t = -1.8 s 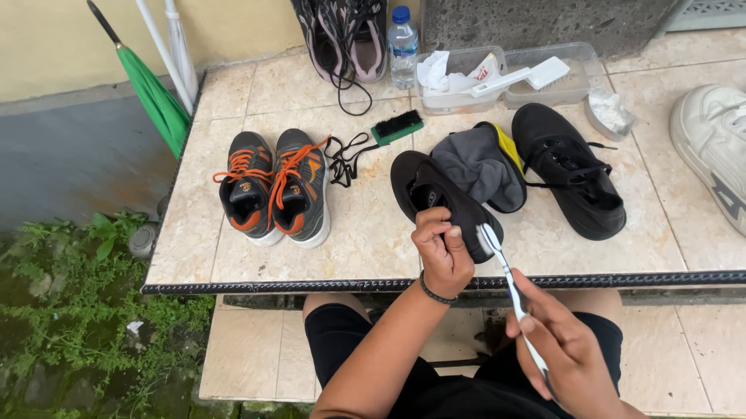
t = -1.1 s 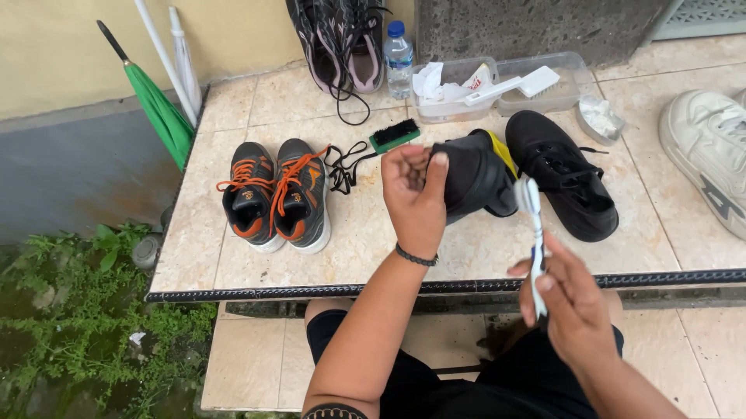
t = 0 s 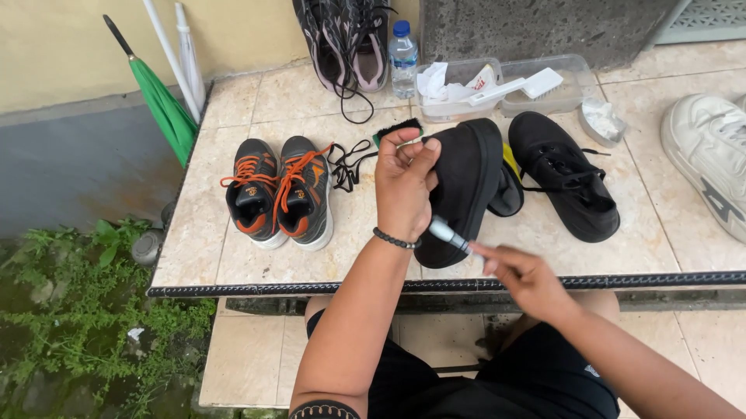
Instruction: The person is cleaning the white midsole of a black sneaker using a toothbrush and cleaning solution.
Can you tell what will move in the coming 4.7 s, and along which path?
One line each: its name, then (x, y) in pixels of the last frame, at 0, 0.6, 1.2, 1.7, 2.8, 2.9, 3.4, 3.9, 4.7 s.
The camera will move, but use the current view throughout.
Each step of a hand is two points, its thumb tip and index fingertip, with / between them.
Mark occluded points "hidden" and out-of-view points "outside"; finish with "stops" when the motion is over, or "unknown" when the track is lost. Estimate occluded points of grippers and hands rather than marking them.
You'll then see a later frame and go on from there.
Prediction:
white and blue toothbrush: (469, 248) (474, 257) (466, 300) (568, 251) (575, 150) (553, 157) (571, 127) (587, 49) (594, 157)
black canvas sneaker: (459, 189) (445, 193) (417, 193) (431, 185) (425, 194) stops
black shoelace: (564, 175) (564, 175) (564, 175) (564, 175) (564, 175) (564, 175) (550, 163) (498, 74) (473, 162)
left hand: (434, 140)/(418, 134) (412, 143)/(400, 136) (422, 136)/(410, 121) (453, 219)/(452, 222) (506, 274)/(503, 269) (507, 270)/(504, 262) (502, 270)/(495, 260) stops
right hand: (491, 265)/(472, 244) (500, 275)/(484, 256) (485, 308)/(466, 294) (561, 274)/(548, 256) (552, 183)/(569, 152) (539, 194)/(557, 145) (564, 161)/(565, 151) (552, 58)/(565, 52) (570, 197)/(588, 171)

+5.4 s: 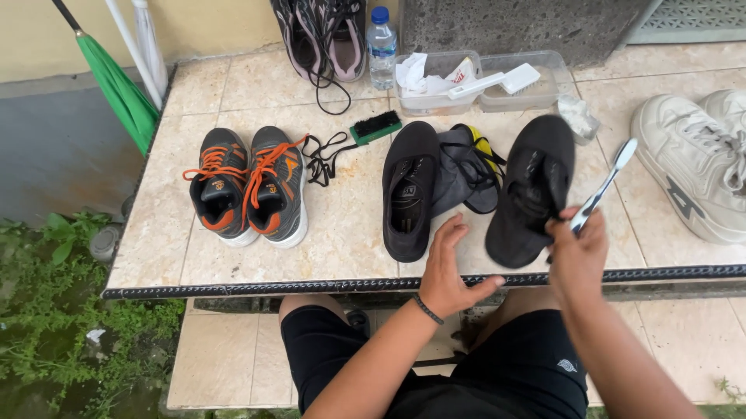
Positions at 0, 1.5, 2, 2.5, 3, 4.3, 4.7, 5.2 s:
white and blue toothbrush: (599, 193) (515, 185) (497, 191) (504, 206) (492, 220) (520, 234) (520, 214) (521, 228)
black canvas sneaker: (532, 190) (486, 206) stops
left hand: (501, 279)/(467, 227) (483, 256)/(479, 238) (481, 257)/(476, 235) (486, 255)/(457, 223) stops
right hand: (555, 226)/(567, 216) (536, 205)/(520, 182) (527, 207)/(503, 187) (530, 228)/(509, 207) (525, 237)/(503, 218) (553, 251)/(525, 235) (549, 240)/(525, 216) (549, 245)/(530, 227)

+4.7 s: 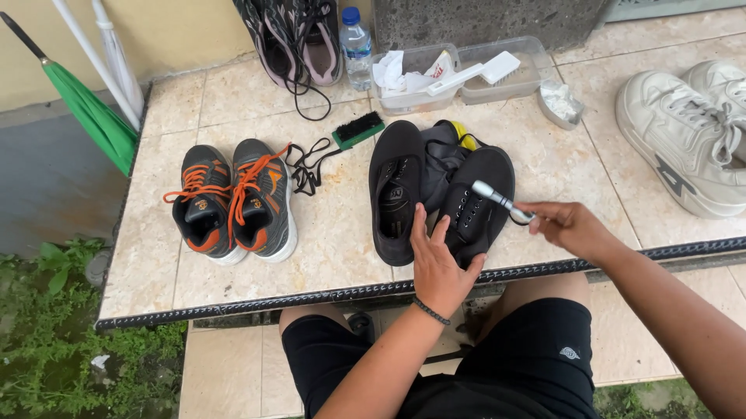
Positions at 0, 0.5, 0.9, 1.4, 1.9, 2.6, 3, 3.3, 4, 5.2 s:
white and blue toothbrush: (511, 206) (512, 221) (507, 240) (527, 233) (530, 206) (503, 197) (507, 181) (503, 185) (499, 186) (486, 208)
black canvas sneaker: (476, 205) (479, 205) (477, 212) (482, 182) (483, 158) (458, 165) stops
left hand: (482, 251)/(447, 219) (483, 254)/(449, 221) (480, 282)/(454, 241) (457, 226)/(431, 239) (458, 193)/(441, 208) (431, 196)/(419, 210) (439, 196)/(428, 209) (443, 200)/(433, 212) (441, 202)/(438, 207) (438, 204)/(439, 208)
right hand: (542, 230)/(516, 208) (542, 236)/(521, 219) (531, 256)/(512, 241) (539, 256)/(529, 232) (529, 233)/(528, 206) (511, 217)/(507, 196) (520, 207)/(512, 180) (520, 217)/(512, 186) (500, 214)/(503, 184) (477, 237)/(490, 202)

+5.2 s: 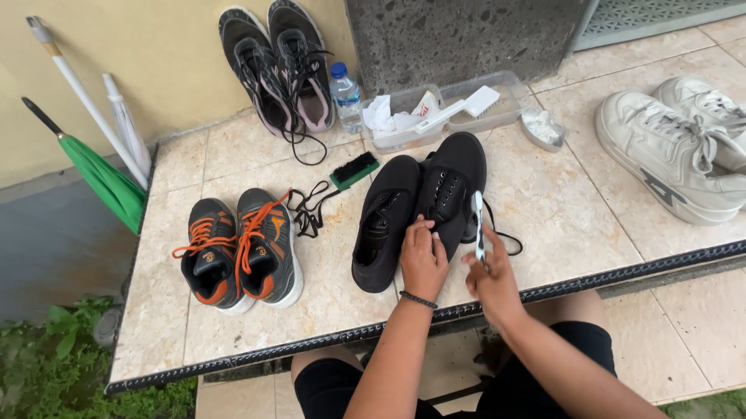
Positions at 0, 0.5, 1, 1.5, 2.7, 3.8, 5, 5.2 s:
white and blue toothbrush: (479, 233) (486, 232) (480, 244) (483, 190) (491, 162) (458, 266) (461, 238) (451, 271)
left hand: (432, 233)/(434, 236) (432, 233)/(434, 237) (418, 231)/(420, 231) (413, 225)/(413, 240) stops
right hand: (474, 262)/(482, 226) (479, 260)/(490, 231) (481, 269)/(486, 232) (493, 218)/(489, 189) (507, 185)/(495, 161) (467, 301)/(461, 260) (474, 277)/(463, 236) (464, 307)/(456, 269)

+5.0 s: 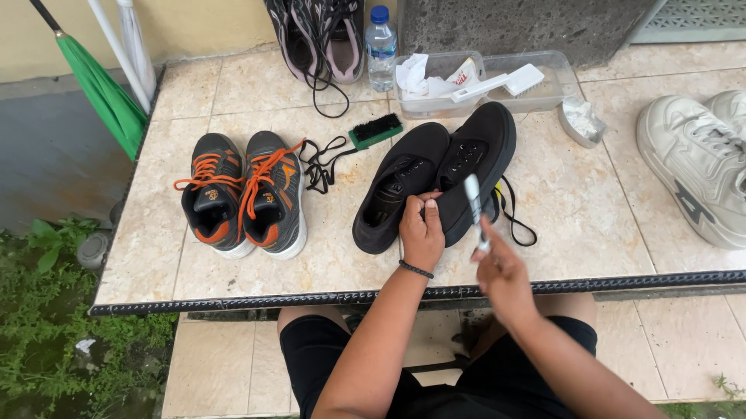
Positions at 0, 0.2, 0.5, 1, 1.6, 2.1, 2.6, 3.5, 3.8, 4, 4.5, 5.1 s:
white and blue toothbrush: (479, 221) (461, 252) (500, 203) (508, 193) (487, 225) (487, 224) (490, 222) (483, 230) (474, 239) (502, 215) (474, 253) (478, 254)
left hand: (429, 199)/(431, 210) (430, 203)/(430, 210) (427, 200)/(432, 208) (428, 202)/(434, 208) (425, 202)/(438, 207) (418, 203)/(438, 204) (426, 209)/(440, 213) (418, 213)/(428, 219) stops
right hand: (484, 262)/(481, 220) (468, 289)/(466, 252) (504, 236)/(506, 199) (515, 227)/(514, 189) (500, 261)/(492, 220) (497, 252)/(491, 222) (502, 251)/(497, 220) (503, 256)/(490, 230) (491, 266)/(479, 239) (524, 247)/(511, 215) (493, 265)/(475, 244) (496, 270)/(483, 249)

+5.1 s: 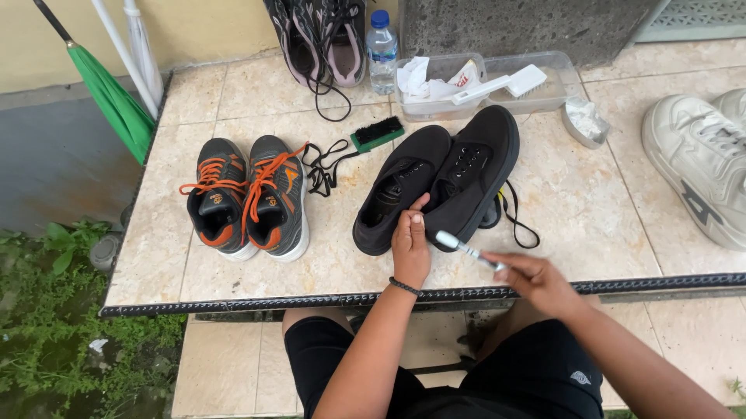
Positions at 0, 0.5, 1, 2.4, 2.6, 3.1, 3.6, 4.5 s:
white and blue toothbrush: (478, 256) (505, 214) (530, 167) (499, 257) (504, 251) (529, 158) (500, 189) (515, 167)
black canvas sneaker: (472, 176) (470, 174) (468, 177) (473, 177) (484, 182) (492, 178) (492, 174) (483, 162)
left hand: (415, 214)/(426, 223) (414, 213)/(425, 220) (413, 214)/(424, 221) (438, 223)/(431, 220) (465, 239)/(449, 226) (455, 236)/(455, 235) (457, 232)/(455, 232) (455, 220)/(459, 231)
right hand: (496, 272)/(482, 251) (528, 254)/(509, 223) (548, 196)/(538, 168) (508, 279)/(499, 251) (513, 272)/(506, 243) (541, 186)/(537, 161) (524, 217)/(505, 184) (535, 195)/(524, 165)

